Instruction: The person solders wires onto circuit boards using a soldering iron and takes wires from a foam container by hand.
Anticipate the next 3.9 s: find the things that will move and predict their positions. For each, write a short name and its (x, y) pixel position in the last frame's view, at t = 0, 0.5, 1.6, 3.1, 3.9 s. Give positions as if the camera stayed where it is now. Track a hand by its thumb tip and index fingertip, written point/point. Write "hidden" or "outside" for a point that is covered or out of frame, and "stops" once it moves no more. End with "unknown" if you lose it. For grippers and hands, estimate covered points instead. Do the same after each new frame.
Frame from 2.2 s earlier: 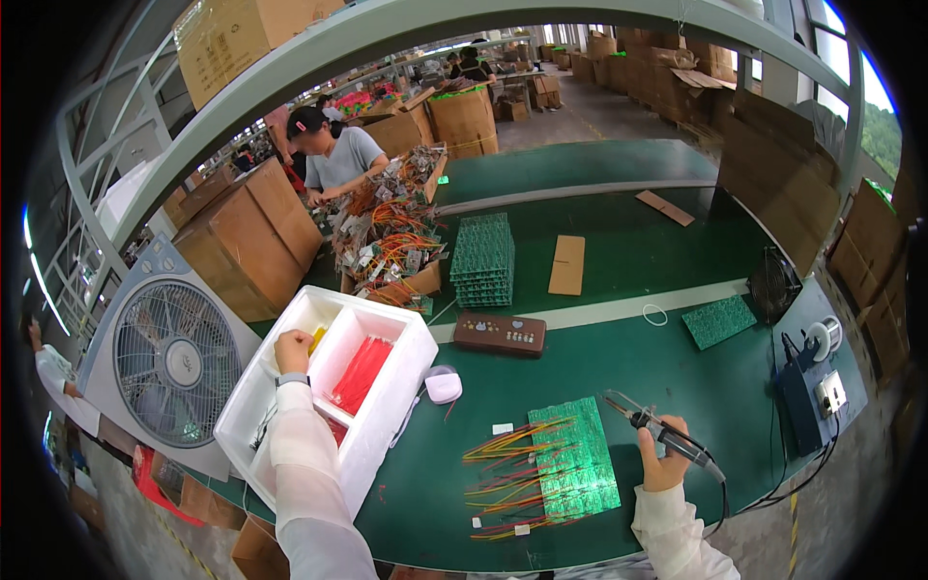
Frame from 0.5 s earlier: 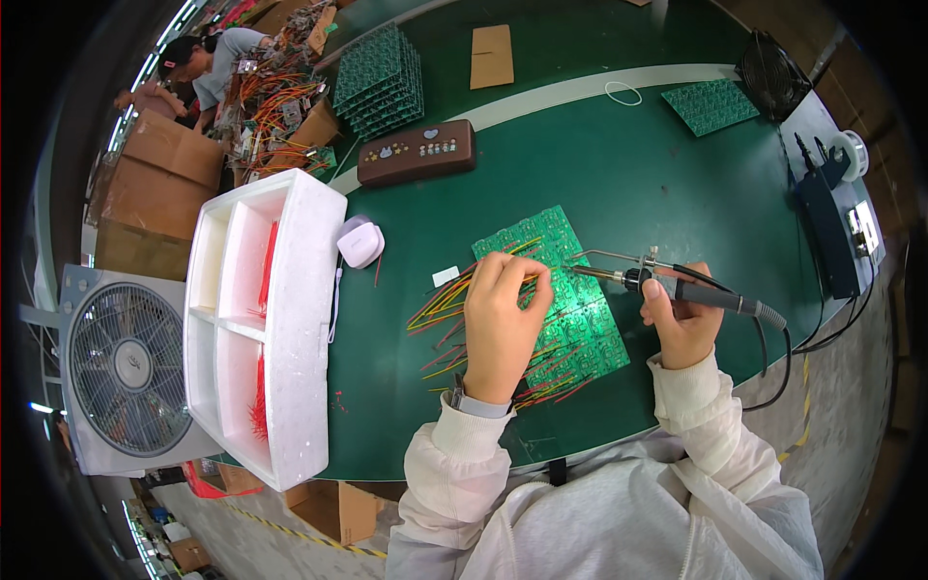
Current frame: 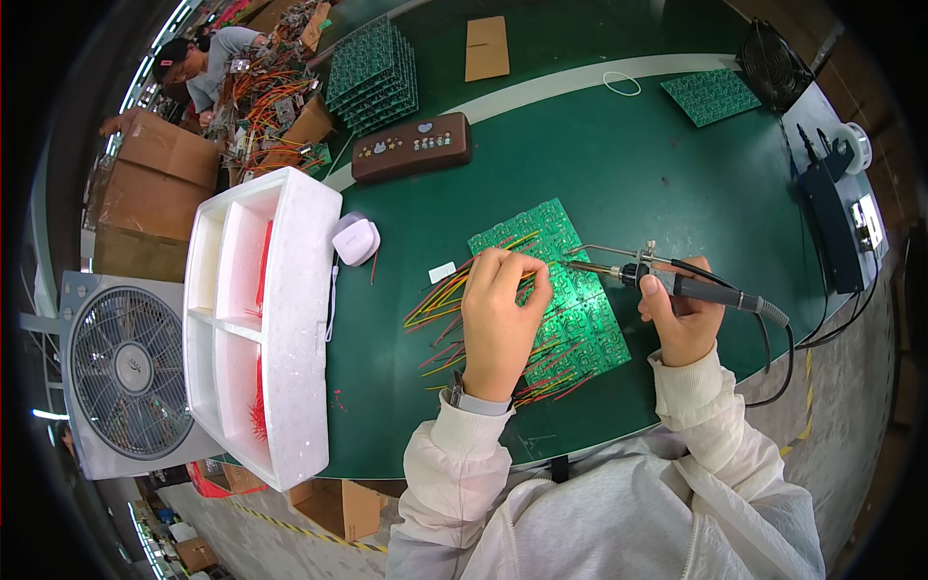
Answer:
yellow wire: (524, 277) (525, 277) (508, 282) (477, 280) (477, 280)
right hand: (642, 282)/(653, 268) (639, 285)/(651, 272) (633, 300)/(643, 281) (648, 278)/(667, 253) (652, 279)/(666, 261)

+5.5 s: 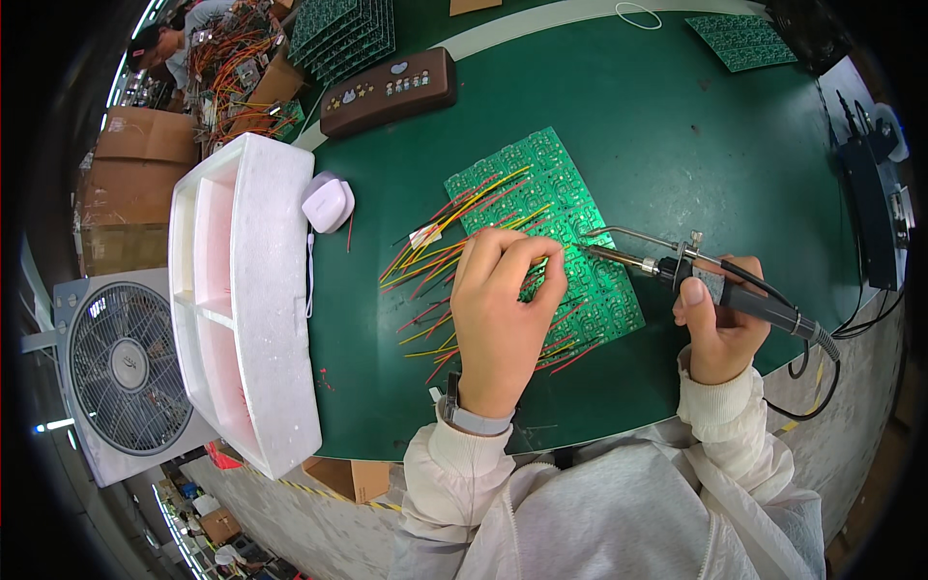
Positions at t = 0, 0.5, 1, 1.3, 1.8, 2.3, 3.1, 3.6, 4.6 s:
soldering iron: (705, 284) (702, 283) (701, 297) (699, 302) (742, 293) (779, 234) (724, 268) (726, 261) (730, 239)
yellow wire: hidden hidden hidden hidden hidden hidden (223, 221) (222, 218) (504, 166)
right hand: (682, 285)/(694, 271) (676, 290)/(698, 268) (666, 303)/(687, 272) (665, 305)/(684, 276) (701, 294)/(724, 269) (762, 249)/(775, 222) (676, 262)/(702, 231) (689, 258)/(709, 230) (702, 243)/(716, 218)

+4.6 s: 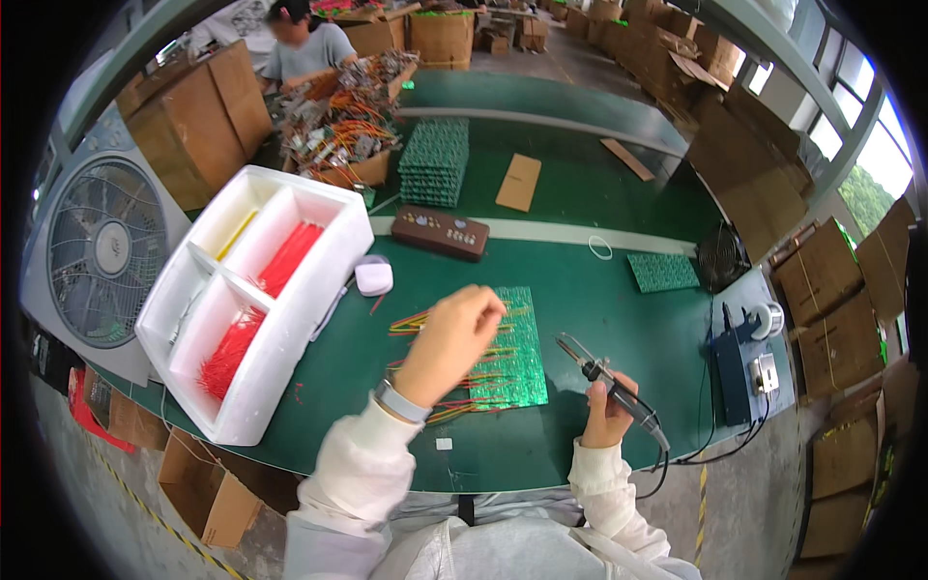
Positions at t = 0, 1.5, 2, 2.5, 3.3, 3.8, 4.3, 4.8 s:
soldering iron: (612, 387) (607, 413) (606, 412) (603, 417) (594, 420) stops
yellow wire: (509, 312) hidden (506, 385) stops
right hand: (594, 386)/(606, 376) (592, 407)/(605, 405) (594, 407)/(603, 404) (583, 415)/(597, 413) stops

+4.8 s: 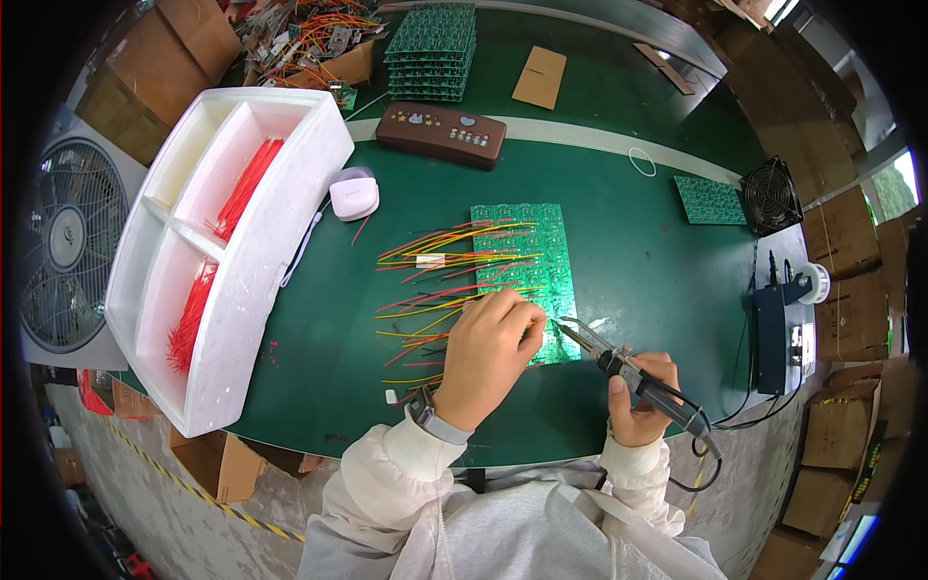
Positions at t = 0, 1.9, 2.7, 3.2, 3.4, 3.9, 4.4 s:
soldering iron: (632, 377) (654, 374) (649, 352) (648, 343) (648, 341) (653, 346) (664, 353)
left hand: (533, 327)/(534, 322) (534, 327)/(535, 323) (536, 327)/(534, 324) (536, 322)/(532, 315) (534, 321)/(530, 314) (258, 131)/(255, 129) (216, 167)/(215, 167)
right hand: (612, 377)/(633, 363) (628, 369)/(643, 364) (631, 346)/(646, 341) (631, 337)/(644, 326) (631, 336)/(645, 325) (635, 340)/(650, 333) (644, 346)/(661, 337)

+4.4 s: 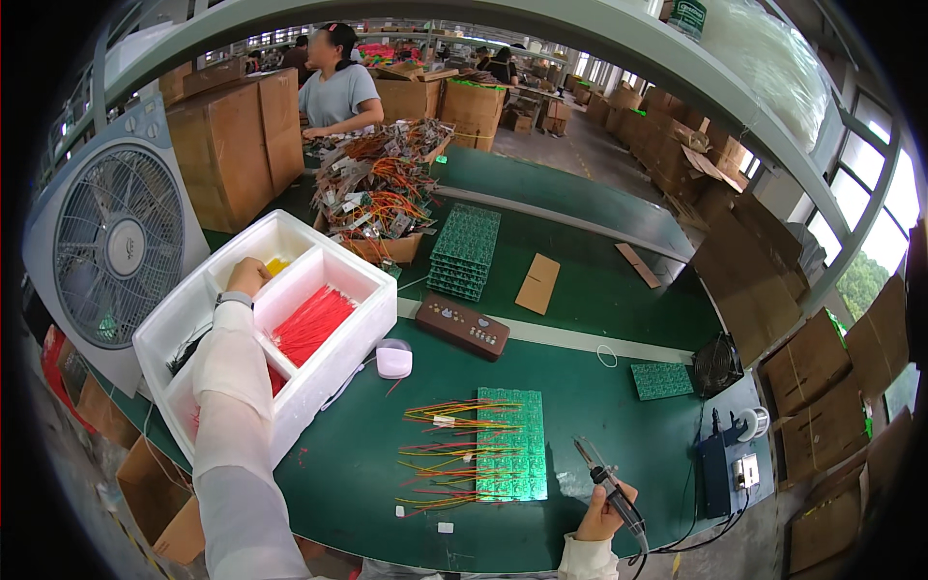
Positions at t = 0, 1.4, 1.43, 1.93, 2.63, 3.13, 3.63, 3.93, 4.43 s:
yellow wire: (273, 267) (507, 365) (525, 403) (518, 508) (521, 490) (526, 491) (518, 453) (506, 458) (501, 449)
left hand: (266, 280)/(265, 279) (462, 339)/(467, 332) (484, 394)/(491, 386) (517, 511)/(515, 506) (523, 491)/(521, 487) (525, 494)/(526, 489) (516, 459)/(517, 452) (508, 458)/(507, 454) (510, 463)/(513, 456)

